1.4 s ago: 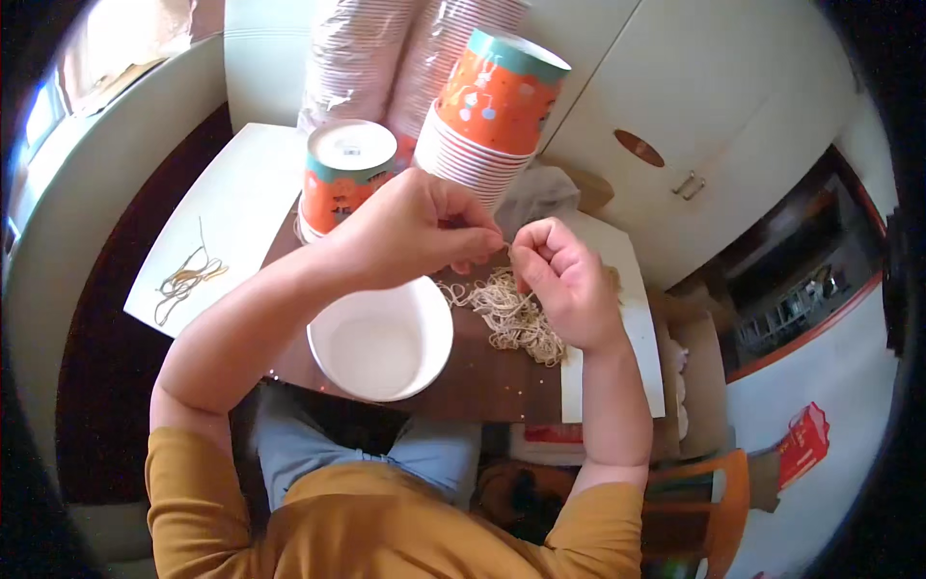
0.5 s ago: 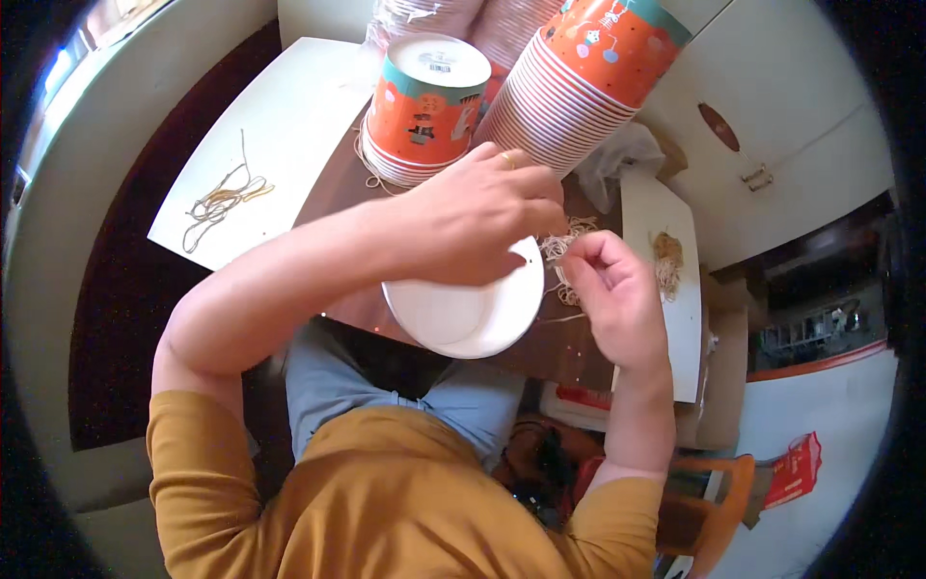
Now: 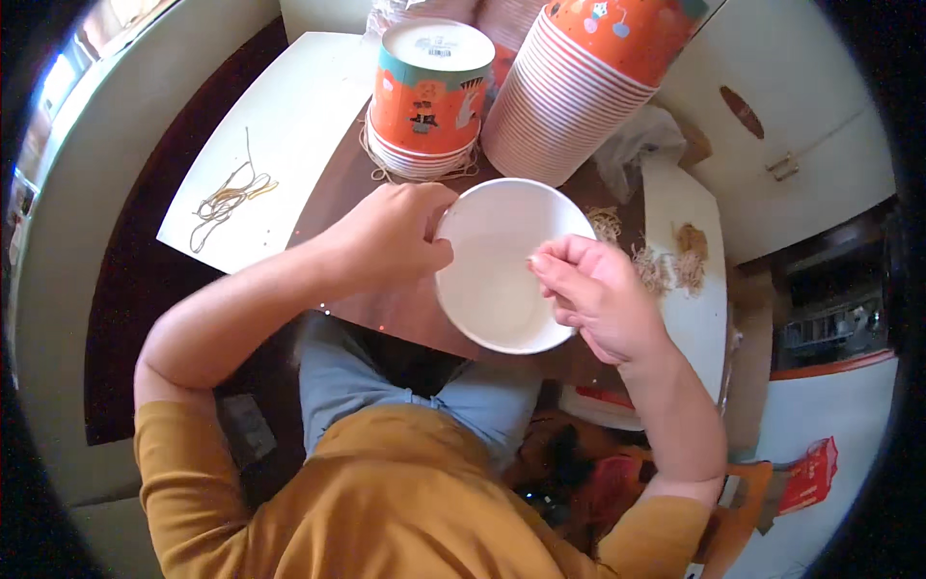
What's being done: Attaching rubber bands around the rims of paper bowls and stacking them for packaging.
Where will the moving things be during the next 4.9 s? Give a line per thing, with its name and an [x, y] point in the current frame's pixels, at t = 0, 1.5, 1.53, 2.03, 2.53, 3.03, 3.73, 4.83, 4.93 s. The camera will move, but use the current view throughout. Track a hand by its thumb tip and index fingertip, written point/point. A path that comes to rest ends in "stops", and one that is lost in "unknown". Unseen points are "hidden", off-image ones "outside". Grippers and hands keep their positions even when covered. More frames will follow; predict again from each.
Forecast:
orange paper bucket: [512, 266] [513, 240] [513, 248] [490, 214] [476, 235] [475, 239] [403, 216] [428, 215] [427, 214]
piece of beige twine: [531, 262] [457, 258] [457, 258] [471, 283] [453, 337] [436, 337] [411, 322] [414, 301] [413, 300]
left hand: [438, 243]/[454, 212] [394, 247]/[387, 246] [389, 253]/[383, 252] [426, 282]/[436, 281] [423, 342]/[447, 323] [428, 330]/[426, 322] [402, 309]/[397, 302] [407, 317]/[402, 298] [403, 316]/[400, 298]
right hand: [534, 258]/[532, 267] [464, 316]/[478, 274] [470, 341]/[489, 271] [473, 310]/[486, 311] [469, 348]/[473, 330] [456, 345]/[461, 328] [420, 311]/[405, 296] [424, 299]/[409, 288] [425, 300]/[408, 288]

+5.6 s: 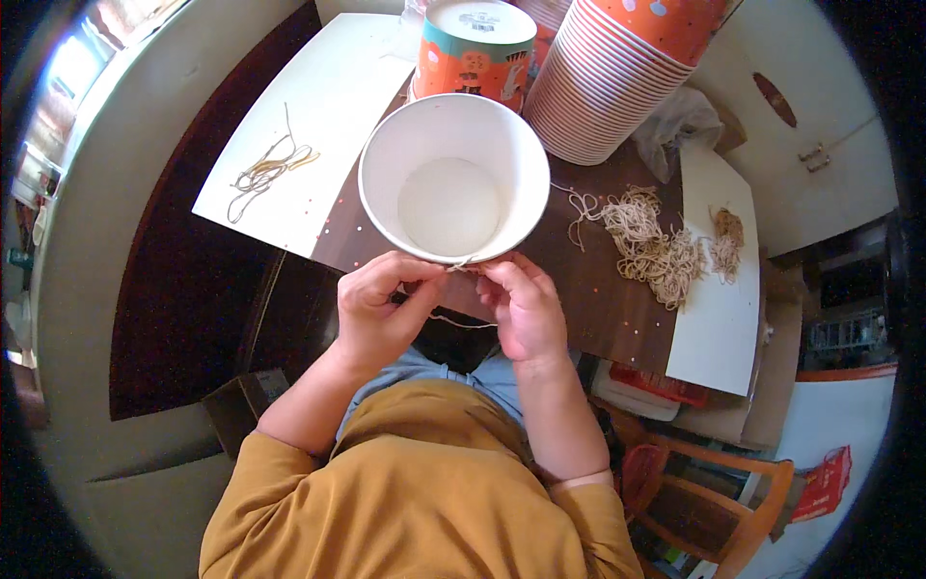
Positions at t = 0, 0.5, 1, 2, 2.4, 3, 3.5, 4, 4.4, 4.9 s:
orange paper bucket: [453, 181] [453, 168] [439, 167] [490, 189] [497, 228] [497, 228] [497, 228] [499, 221] [500, 223] [522, 218]
piece of beige twine: [459, 269] [456, 255] [461, 247] [477, 314] [461, 268] [518, 187] [506, 260] [523, 249] [521, 250] [461, 198]
left hand: [438, 280]/[436, 275] [435, 269]/[436, 262] [436, 260]/[436, 256] [420, 374]/[434, 359] [423, 218]/[415, 233] [444, 190]/[443, 227] [458, 176]/[463, 189] [432, 179]/[448, 168] [435, 179]/[451, 170] [443, 209]/[451, 202]
right hand: [490, 261]/[474, 257] [478, 260]/[470, 241] [491, 254]/[487, 240] [523, 271]/[519, 264] [585, 311]/[570, 188] [584, 188]/[585, 191] [487, 183]/[484, 184] [469, 180]/[471, 192] [465, 178]/[469, 192] [465, 195]/[469, 210]

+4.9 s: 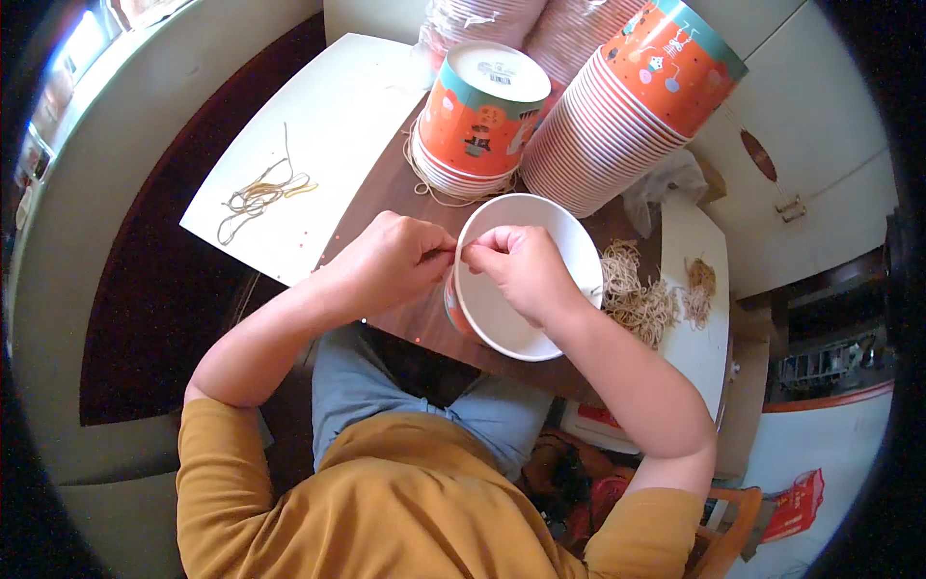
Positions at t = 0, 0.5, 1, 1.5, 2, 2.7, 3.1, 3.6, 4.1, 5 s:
orange paper bucket: [524, 279] [530, 284] [531, 284] [509, 288] [510, 291] [509, 301] [507, 301] [476, 327] [473, 248] [418, 221]
piece of beige twine: [462, 250] [463, 258] [454, 265] [471, 323] [474, 330] [437, 331] [440, 326] [424, 385] [449, 310] [428, 265]
left hand: [445, 261]/[451, 254] [445, 269]/[450, 258] [444, 267]/[443, 260] [410, 308]/[416, 318] [458, 348]/[471, 332] [425, 334]/[428, 336] [430, 335]/[431, 337] [405, 374]/[413, 372] [438, 318]/[437, 312] [415, 303]/[413, 299]
right hand: [465, 247]/[467, 262] [471, 260]/[471, 270] [458, 261]/[462, 273] [481, 384]/[493, 325] [473, 351]/[482, 330] [443, 357]/[444, 321] [448, 354]/[450, 326] [441, 399]/[445, 397] [471, 327]/[475, 321] [445, 287]/[424, 283]

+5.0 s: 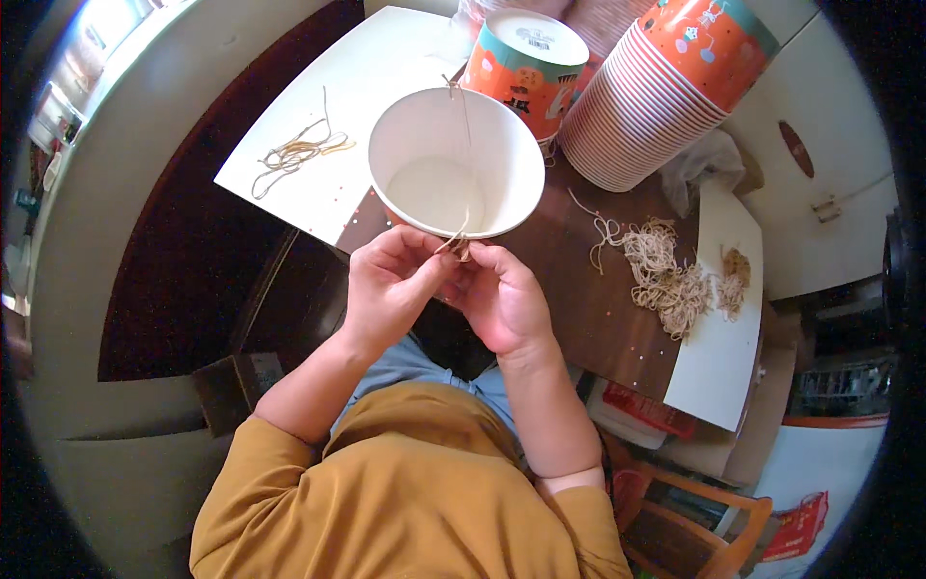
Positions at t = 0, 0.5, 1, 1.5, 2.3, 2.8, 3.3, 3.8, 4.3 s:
orange paper bucket: [456, 166] [444, 166] [449, 161] [454, 162] [454, 158] [462, 154] [456, 150] [478, 173] [501, 184]
piece of beige twine: [463, 217] [451, 215] [437, 216] [449, 213] [448, 206] [449, 182] [453, 177] [419, 197] [484, 196]
left hand: [448, 254]/[446, 250] [447, 258]/[445, 247] [433, 249]/[431, 239] [441, 246]/[439, 233] [433, 233]/[429, 225] [432, 229]/[429, 221] [443, 240]/[437, 235] [381, 181]/[391, 182] [366, 212]/[397, 204]
right hand: [479, 241]/[458, 236] [474, 242]/[460, 233] [480, 234]/[459, 232] [471, 235]/[458, 227] [481, 238]/[495, 223] [484, 232]/[487, 223] [449, 249]/[455, 228] [456, 254]/[464, 241] [545, 140]/[555, 133]

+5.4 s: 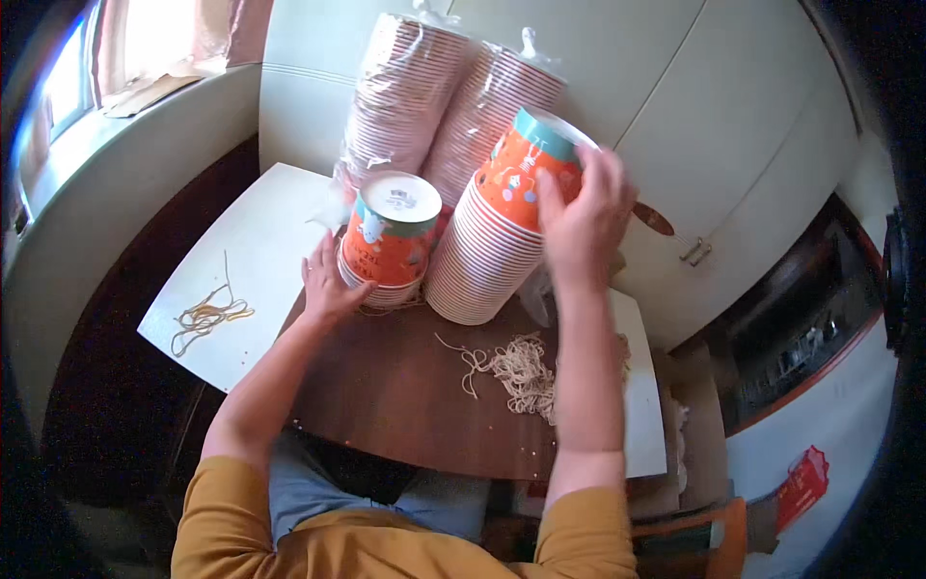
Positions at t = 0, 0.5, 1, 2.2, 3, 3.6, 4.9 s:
orange paper bucket: [532, 171] [592, 119] [696, 74] [384, 373] [407, 401] [407, 401] [419, 409]
orange paper bucket: hidden [559, 166] [594, 155] [541, 188] stops
piece of beige twine: hidden hidden hidden [446, 342] [473, 341] [459, 364] [627, 367]
left hand: [376, 285]/[331, 231] [425, 281]/[422, 226] [521, 246]/[507, 164] [325, 340]/[341, 325] [460, 341]/[457, 332] [447, 360]/[449, 344] [372, 366]/[374, 345]
right hand: [538, 179]/[573, 153] [611, 94]/[629, 84] [744, 88]/[754, 97] [453, 347]/[461, 337] [476, 347]/[474, 337] [467, 368]/[467, 359] [655, 177]/[642, 174]

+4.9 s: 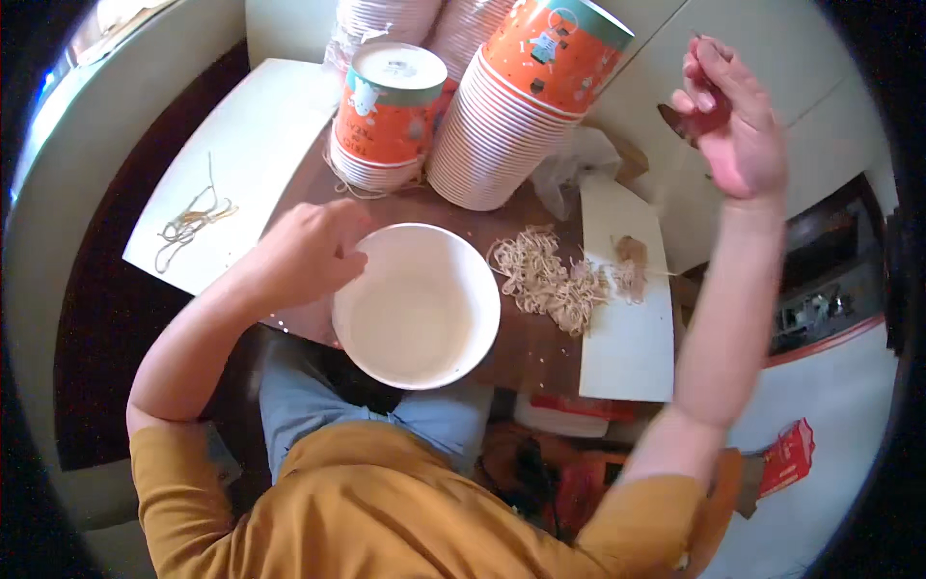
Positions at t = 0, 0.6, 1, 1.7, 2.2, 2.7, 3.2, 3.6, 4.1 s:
orange paper bucket: [415, 305] [419, 308] [419, 308] [432, 325] [434, 327] [434, 327] [435, 327] [445, 316] [442, 265]
piece of beige twine: [663, 274] [713, 194] [728, 296] [389, 276] [388, 273] [388, 272] [383, 274] [377, 272] [365, 310]
left hand: [356, 254]/[361, 229] [541, 247]/[539, 238] [521, 209]/[523, 191] [363, 269]/[378, 265] [365, 271]/[374, 264] [366, 272]/[373, 266] [368, 275]/[376, 266] [366, 278]/[371, 267] [348, 310]/[353, 312]

